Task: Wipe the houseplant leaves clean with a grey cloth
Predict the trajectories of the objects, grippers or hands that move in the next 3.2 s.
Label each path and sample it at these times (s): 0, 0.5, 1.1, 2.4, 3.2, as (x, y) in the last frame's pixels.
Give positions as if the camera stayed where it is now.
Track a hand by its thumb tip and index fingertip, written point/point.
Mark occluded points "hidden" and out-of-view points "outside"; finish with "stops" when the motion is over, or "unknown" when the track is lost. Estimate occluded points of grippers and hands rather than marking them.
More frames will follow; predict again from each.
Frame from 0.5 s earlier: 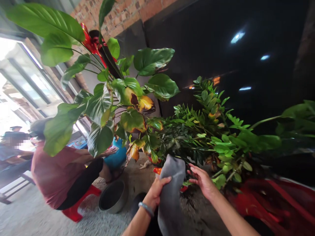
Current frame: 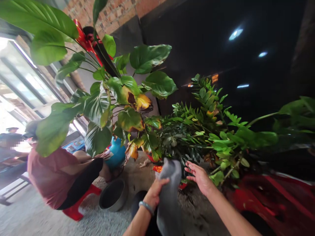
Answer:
grey cloth: (169, 195) (171, 195) (173, 195) (171, 172) (190, 192)
right hand: (188, 165)/(186, 162) (186, 166)/(185, 163) (196, 159)/(194, 157) (194, 176)/(190, 171) (186, 197)/(186, 192)

